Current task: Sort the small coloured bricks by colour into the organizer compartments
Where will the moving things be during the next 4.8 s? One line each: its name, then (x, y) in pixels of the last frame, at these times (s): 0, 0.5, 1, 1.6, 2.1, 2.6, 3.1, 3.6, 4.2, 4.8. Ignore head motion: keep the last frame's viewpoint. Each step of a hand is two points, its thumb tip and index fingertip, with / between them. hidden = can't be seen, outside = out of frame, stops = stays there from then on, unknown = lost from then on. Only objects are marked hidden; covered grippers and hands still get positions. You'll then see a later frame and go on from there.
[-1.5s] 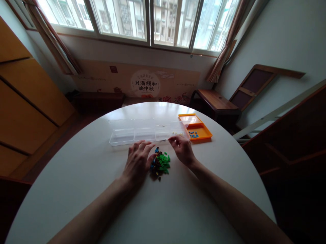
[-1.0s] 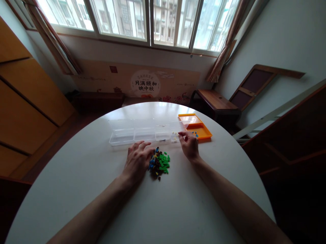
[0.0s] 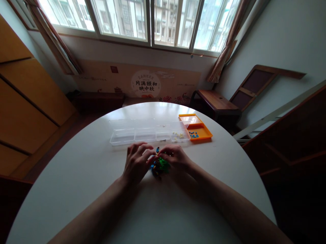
small yellow brick: (157, 155) (179, 134) hidden hidden hidden hidden hidden hidden hidden hidden
small yellow brick: hidden hidden hidden (157, 154) (159, 154) (182, 135) hidden hidden hidden hidden
left hand: (155, 155)/(155, 155) (152, 155)/(158, 154) (153, 157)/(156, 158) (156, 153)/(155, 155) (155, 153)/(157, 153) (156, 159)/(161, 157) (151, 155)/(155, 153) (154, 157)/(157, 156) (157, 156)/(159, 156) (157, 129)/(155, 130)
right hand: (159, 155)/(158, 157) (180, 134)/(178, 135) (179, 136)/(178, 136) (159, 155)/(158, 156) (161, 154)/(161, 156) (182, 135)/(181, 135) (164, 158)/(161, 160) (165, 158)/(163, 159) (166, 150)/(166, 151) (170, 151)/(167, 150)

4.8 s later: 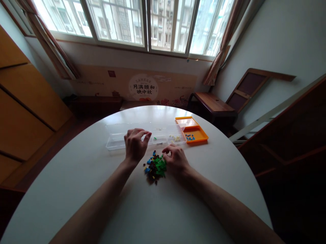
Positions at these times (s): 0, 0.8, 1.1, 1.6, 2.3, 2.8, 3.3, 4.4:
left hand: (150, 134)/(149, 134) (162, 150)/(162, 151) (158, 143)/(158, 144) (151, 136)/(151, 138) (152, 147)/(153, 149) (151, 162)/(155, 161) (155, 158)/(156, 159) (153, 150)/(152, 153)
right hand: (164, 154)/(161, 154) (164, 150)/(164, 151) (165, 150)/(164, 148) (169, 154)/(164, 152) (166, 151)/(165, 153) (162, 138)/(160, 136) (163, 143)/(161, 143) (155, 153)/(154, 152)

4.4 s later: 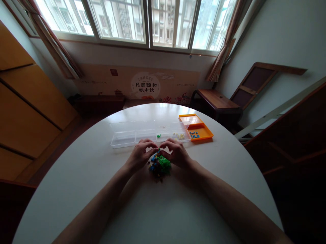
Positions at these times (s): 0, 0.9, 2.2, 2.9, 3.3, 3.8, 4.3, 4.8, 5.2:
small green brick: (159, 148) (168, 134) (168, 134) (168, 134) (168, 134) hidden hidden hidden hidden
small green brick: hidden hidden hidden hidden (158, 148) (165, 136) stops
left hand: (159, 148)/(158, 151) (158, 154)/(163, 152) (162, 161)/(164, 162) (161, 153)/(161, 155) (157, 148)/(157, 149) (155, 154)/(159, 153) (158, 157)/(160, 157) (157, 148)/(158, 150) (158, 148)/(157, 146)
right hand: (161, 151)/(160, 150) (173, 136)/(170, 134) (171, 139)/(168, 139) (168, 144)/(165, 143) (160, 149)/(159, 150) (170, 138)/(167, 136) (170, 140)/(167, 140) (162, 148)/(160, 148) (161, 146)/(161, 149)

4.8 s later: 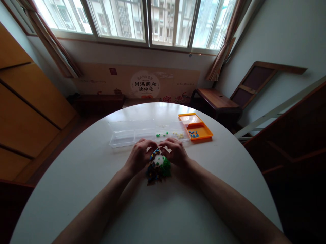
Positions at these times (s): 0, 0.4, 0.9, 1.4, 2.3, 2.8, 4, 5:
left hand: (156, 148)/(157, 149) (156, 147)/(156, 146) (153, 156)/(158, 156) (159, 155)/(159, 157) (154, 148)/(152, 150) (157, 153)/(161, 149) (159, 146)/(159, 147) (156, 163)/(164, 160)
right hand: (161, 147)/(159, 148) (160, 145)/(160, 148) (169, 136)/(167, 136) (167, 140)/(164, 141) (160, 145)/(158, 146) (170, 135)/(168, 134) (159, 148)/(159, 149) (168, 142)/(167, 141)

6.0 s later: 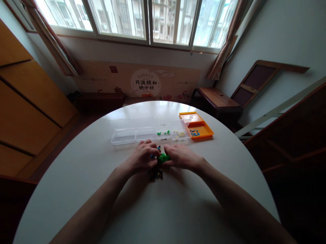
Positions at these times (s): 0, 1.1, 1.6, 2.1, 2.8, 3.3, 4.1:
small green brick: hidden hidden (167, 147) (167, 147) (168, 132) hidden hidden
left hand: (156, 160)/(158, 161) (157, 154)/(157, 156) (151, 148)/(155, 146) (154, 149)/(155, 150) (155, 154)/(160, 154) (160, 154)/(163, 155) (159, 147)/(159, 150)
right hand: (164, 167)/(167, 156) (164, 158)/(166, 154) (173, 142)/(170, 142) (168, 146)/(166, 148) (174, 133)/(171, 132) (171, 139)/(168, 138) (160, 151)/(160, 150)

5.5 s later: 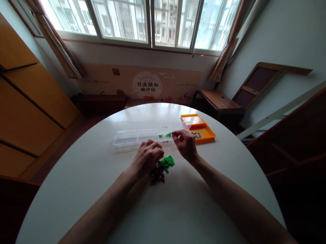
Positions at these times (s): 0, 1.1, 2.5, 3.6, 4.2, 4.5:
small green brick: hidden hidden hidden hidden (162, 148) (169, 134)
left hand: (163, 154)/(162, 157) (161, 164)/(158, 162) (159, 150)/(161, 150) (162, 164)/(160, 164) (161, 149)/(159, 152) (159, 145)/(154, 149)
right hand: (173, 136)/(171, 136) (169, 133)/(168, 130) (165, 147)/(165, 153) (173, 139)/(171, 139) (164, 149)/(162, 151) (168, 138)/(168, 135)

